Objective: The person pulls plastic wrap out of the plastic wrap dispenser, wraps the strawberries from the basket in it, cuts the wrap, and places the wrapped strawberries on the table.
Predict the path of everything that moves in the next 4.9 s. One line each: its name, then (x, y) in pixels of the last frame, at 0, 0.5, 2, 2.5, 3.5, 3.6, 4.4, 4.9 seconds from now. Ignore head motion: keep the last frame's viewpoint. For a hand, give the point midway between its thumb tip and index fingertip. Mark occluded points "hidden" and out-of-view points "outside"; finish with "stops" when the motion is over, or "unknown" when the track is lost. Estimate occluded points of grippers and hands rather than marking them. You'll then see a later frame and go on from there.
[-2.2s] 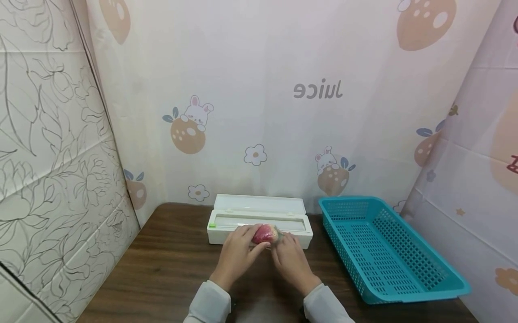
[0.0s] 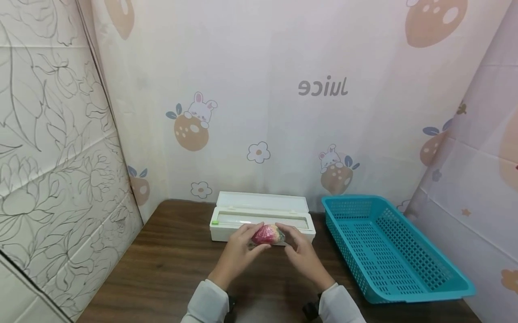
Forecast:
left hand: (274, 236) (277, 240) (267, 236) (264, 235) (267, 235) (267, 234) (272, 235) (268, 234)
right hand: (289, 235) (284, 237) (281, 236) (284, 233) (281, 230) (281, 231) (276, 234) (280, 235)

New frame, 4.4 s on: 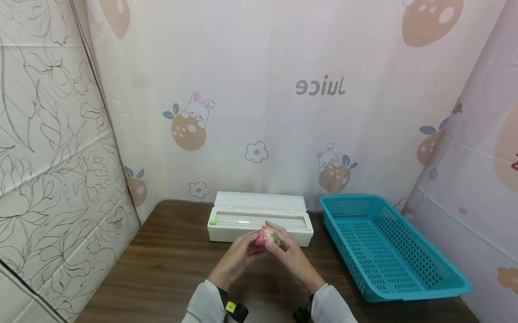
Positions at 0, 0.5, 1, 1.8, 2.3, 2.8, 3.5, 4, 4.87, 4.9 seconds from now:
right hand: (274, 234) (278, 235) (277, 237) (274, 241) (274, 239) (275, 241) (281, 251) (278, 238) stops

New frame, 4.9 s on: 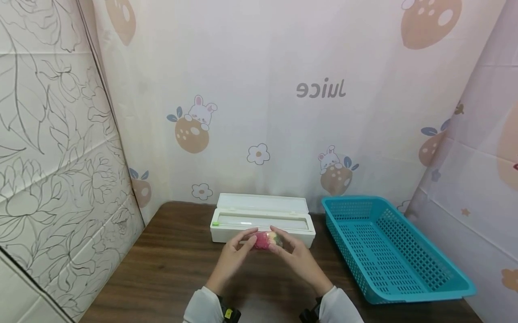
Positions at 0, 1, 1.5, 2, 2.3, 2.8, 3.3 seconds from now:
strawberry in plastic wrap: (265, 240) (263, 239) (264, 239) (265, 246) (263, 259) (263, 267) (263, 278)
left hand: (263, 236) (264, 240) (266, 241) (265, 248) (265, 260) (265, 270) (265, 279)
right hand: (278, 237) (278, 237) (278, 242) (278, 248) (274, 260) (275, 270) (276, 280)

